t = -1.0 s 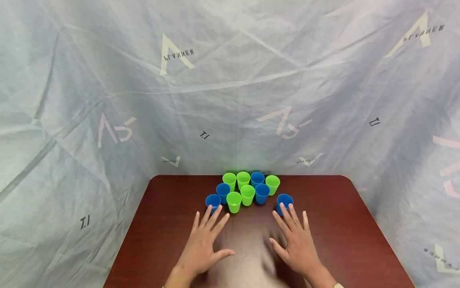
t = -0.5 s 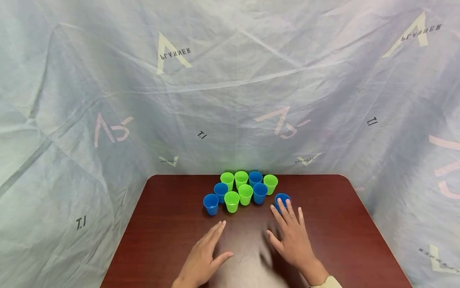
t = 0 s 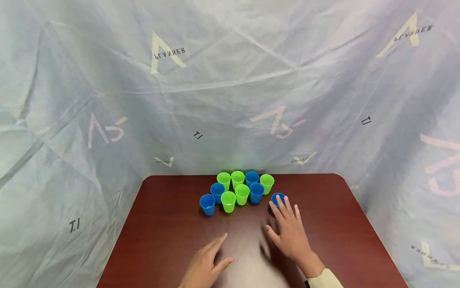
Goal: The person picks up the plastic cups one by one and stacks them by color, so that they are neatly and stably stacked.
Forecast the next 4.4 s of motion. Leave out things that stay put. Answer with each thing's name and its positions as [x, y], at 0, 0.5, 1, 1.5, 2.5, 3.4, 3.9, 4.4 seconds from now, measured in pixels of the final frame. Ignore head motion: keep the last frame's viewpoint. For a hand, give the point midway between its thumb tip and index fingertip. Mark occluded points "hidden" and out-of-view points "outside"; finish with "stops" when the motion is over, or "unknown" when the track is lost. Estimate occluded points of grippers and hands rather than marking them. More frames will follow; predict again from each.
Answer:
blue plastic cup: [278, 202] [278, 202] [278, 202] [278, 202] [271, 206] [253, 225] [244, 238] [238, 245]
right hand: [270, 214] [269, 209] [270, 205] [271, 203] [272, 202] [256, 212] [247, 223] [239, 230]

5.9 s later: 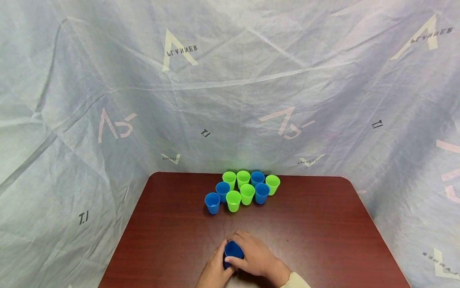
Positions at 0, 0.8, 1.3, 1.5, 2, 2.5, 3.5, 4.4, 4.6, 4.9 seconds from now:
left hand: [233, 252] [232, 257] [231, 260] stops
right hand: [227, 250] [239, 229] [241, 230] [242, 225] [247, 214] [252, 205] [257, 195] [259, 195] stops

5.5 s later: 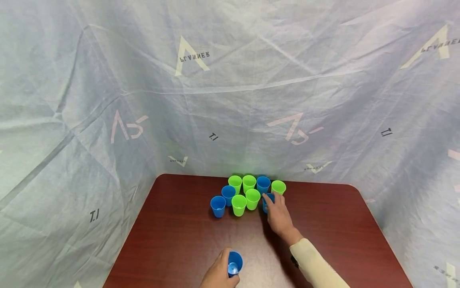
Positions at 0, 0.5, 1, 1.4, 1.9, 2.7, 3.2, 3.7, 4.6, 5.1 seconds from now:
blue plastic cup: [268, 202] [269, 206] [266, 208] [263, 212] [256, 224] [244, 241] [240, 249] [237, 253] [233, 262] [233, 264]
right hand: [266, 201] [266, 205] [262, 205] [258, 211] [250, 221] [246, 231] [241, 239] [232, 250] [227, 267] [226, 271]

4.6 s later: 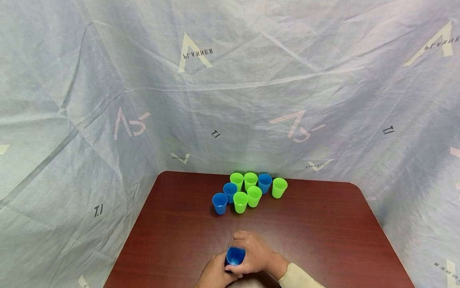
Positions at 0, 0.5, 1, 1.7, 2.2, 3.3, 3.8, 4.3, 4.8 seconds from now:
right hand: [229, 263] [228, 266] [229, 264] [232, 241] [225, 232] [215, 215] [215, 212] [216, 208] [218, 207]

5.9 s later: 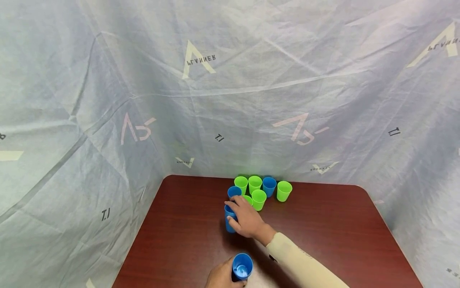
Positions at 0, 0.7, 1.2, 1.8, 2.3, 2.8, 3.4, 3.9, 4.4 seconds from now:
blue plastic cup: [231, 219] [237, 229] [240, 236] [241, 244] [244, 250] [243, 254] [240, 258] stops
left hand: [244, 272] [244, 274] [244, 275] [243, 277] [244, 276] [243, 275] [243, 272] [244, 268] [241, 261]
right hand: [227, 210] [233, 216] [235, 222] [236, 230] [236, 239] [235, 245] [234, 256] [236, 262] [235, 264]

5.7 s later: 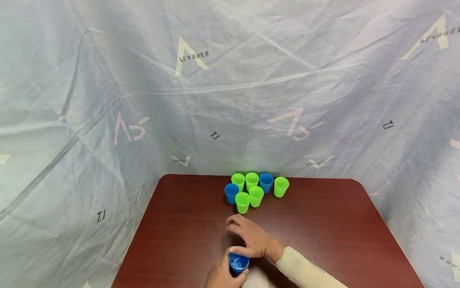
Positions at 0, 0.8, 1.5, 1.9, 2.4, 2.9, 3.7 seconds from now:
right hand: [227, 242] [223, 223] [222, 211] [222, 206] [223, 202] [224, 197] [224, 195]

